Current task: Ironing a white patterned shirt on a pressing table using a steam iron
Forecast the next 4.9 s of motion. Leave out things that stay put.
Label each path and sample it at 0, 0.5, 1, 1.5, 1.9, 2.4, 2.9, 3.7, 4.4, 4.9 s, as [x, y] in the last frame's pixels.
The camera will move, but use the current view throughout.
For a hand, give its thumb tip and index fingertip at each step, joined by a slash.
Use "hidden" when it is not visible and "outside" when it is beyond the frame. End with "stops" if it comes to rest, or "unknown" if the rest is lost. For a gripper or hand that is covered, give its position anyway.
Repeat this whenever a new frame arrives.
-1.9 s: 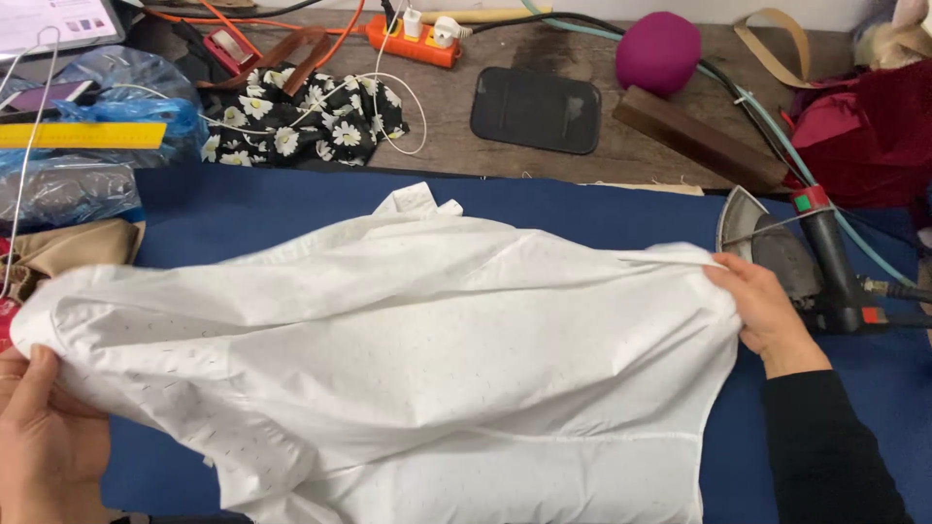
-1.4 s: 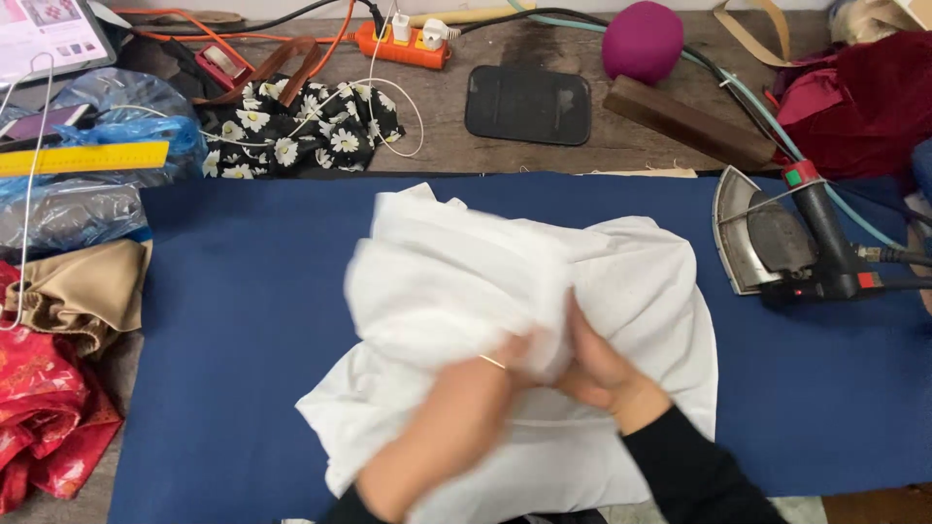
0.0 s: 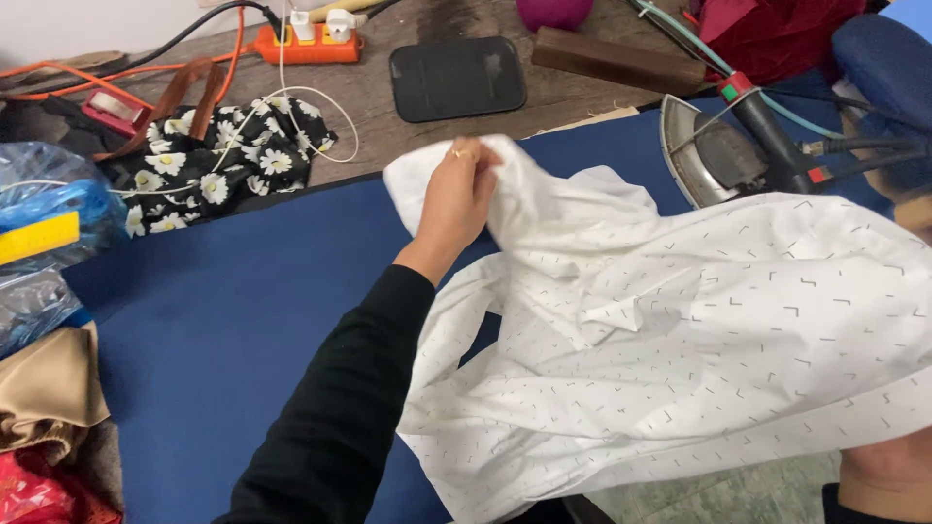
white patterned shirt: [641, 335] [668, 307] [439, 363] [438, 367] [453, 355] [463, 337] [464, 334] [473, 327] [474, 334] [462, 336]
left hand: [486, 175]/[487, 166] [389, 328]/[397, 286] outside [263, 372]/[271, 358] [204, 436]/[161, 423] [305, 361]/[295, 354] [253, 319]/[247, 318] [379, 462]/[375, 458] [352, 467]/[355, 489] [420, 502]/[393, 499]

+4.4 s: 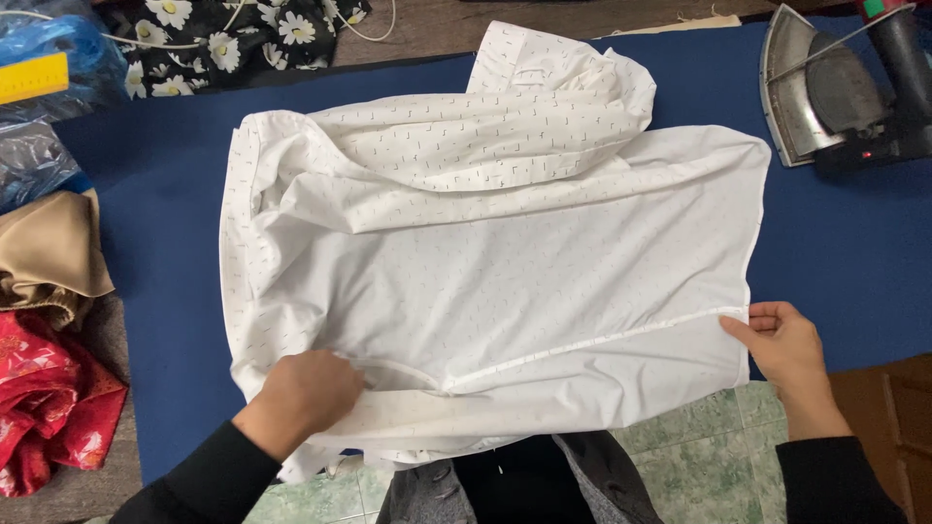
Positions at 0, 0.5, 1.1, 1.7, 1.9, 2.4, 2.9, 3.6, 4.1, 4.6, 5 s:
white patterned shirt: [488, 262] [475, 262] [469, 258] [470, 264] [472, 261] [478, 262] [468, 264] [478, 249] [479, 243] [484, 242] [502, 245]
left hand: [344, 376]/[345, 397] [409, 420]/[382, 413] [433, 414]/[412, 402] [418, 395]/[371, 417] [411, 373]/[379, 389] [343, 327]/[337, 305] [392, 266]/[384, 229] [398, 254]/[347, 197] [447, 266]/[448, 215] [372, 241]/[349, 197] [255, 304]/[213, 308]
right hand: [725, 319]/[748, 317] [723, 322]/[737, 323] [745, 307]/[746, 318] [758, 314]/[771, 322] [756, 289]/[767, 274] [722, 189]/[722, 169] [633, 137]/[637, 120] [724, 44]/[741, 42] [644, 115]/[662, 77] [693, 160]/[713, 117] [433, 319]/[412, 304]

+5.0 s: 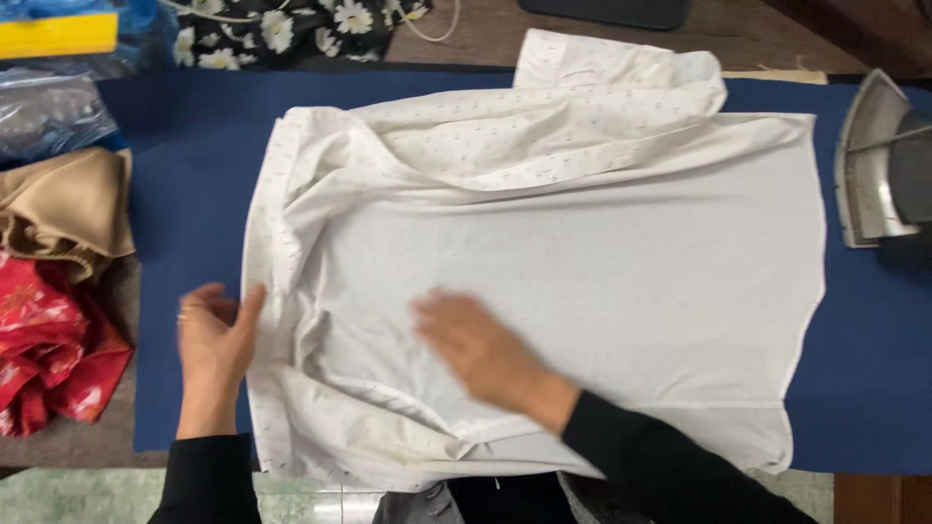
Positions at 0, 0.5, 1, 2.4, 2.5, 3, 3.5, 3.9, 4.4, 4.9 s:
white patterned shirt: [524, 277] [484, 275] [446, 286] [494, 283] [505, 281] [546, 277] [554, 302] [527, 309] [505, 293] [516, 287]
steam iron with black handle: [891, 163] [891, 163] [891, 163] [891, 163] [891, 163] [891, 163] outside [747, 327] [755, 365] [778, 358]
left hand: [266, 292]/[224, 288] [282, 302]/[263, 299] [266, 297]/[229, 292] [385, 264]/[360, 219] [414, 271]/[383, 228] [463, 329]/[420, 285] [607, 459]/[600, 429] [503, 401]/[489, 394] [486, 408]/[467, 403] [460, 416]/[429, 364]
right hand: [441, 347]/[421, 326] [323, 444]/[306, 396] [312, 452]/[306, 421] [621, 217]/[638, 179] [652, 228]/[672, 189] outside outside [780, 348]/[769, 330] [752, 433]/[779, 384] [771, 420]/[820, 374]

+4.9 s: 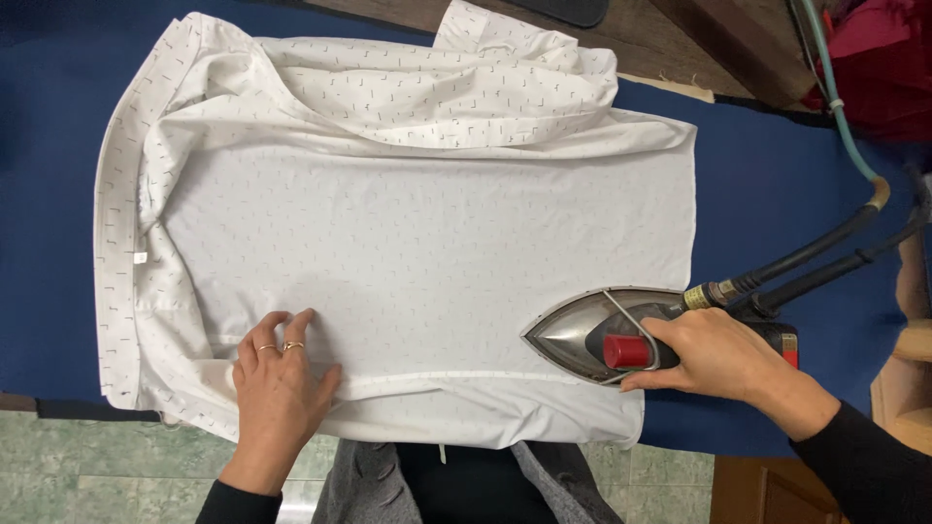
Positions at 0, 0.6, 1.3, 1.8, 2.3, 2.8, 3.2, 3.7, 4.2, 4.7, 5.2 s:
white patterned shirt: [393, 233] [402, 240] [402, 236] [404, 222] [405, 226] [408, 232] [408, 232] [408, 232] [396, 217] [352, 218] [320, 217]
steam iron with black handle: [641, 338] [553, 332] [427, 320] [358, 319] [439, 321] [660, 318] [683, 319] [524, 312] [357, 309] [336, 306] [256, 294]
left hand: [335, 372]/[308, 316] [316, 377]/[285, 315] [150, 313]/[100, 294] [178, 310]/[122, 317] unknown
right hand: [624, 390]/[669, 350] [514, 379]/[571, 343] [356, 364]/[426, 328] [277, 367]/[354, 326] [396, 359]/[441, 324] [628, 353]/[668, 317] [656, 349]/[712, 332] [463, 347]/[510, 318] [264, 340]/[329, 304] [247, 345]/[316, 299] [153, 353]/[225, 299]

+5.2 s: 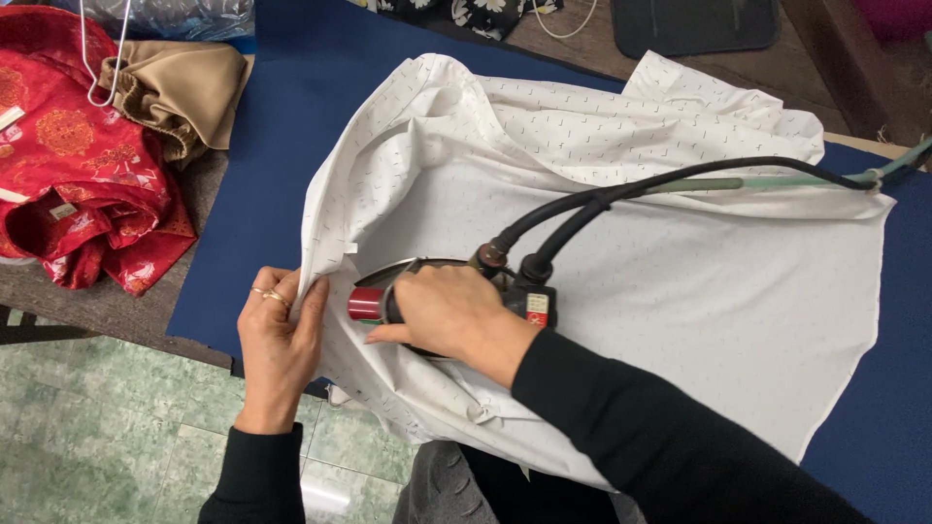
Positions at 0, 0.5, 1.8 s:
white patterned shirt: [597, 262] [580, 249] [528, 195]
steam iron with black handle: [437, 306] [415, 297] [433, 239]
left hand: [320, 282]/[324, 272] [304, 276]/[306, 263] [312, 199]/[313, 206]
right hand: [368, 348]/[417, 307] [345, 336]/[394, 300] [355, 259]/[413, 237]

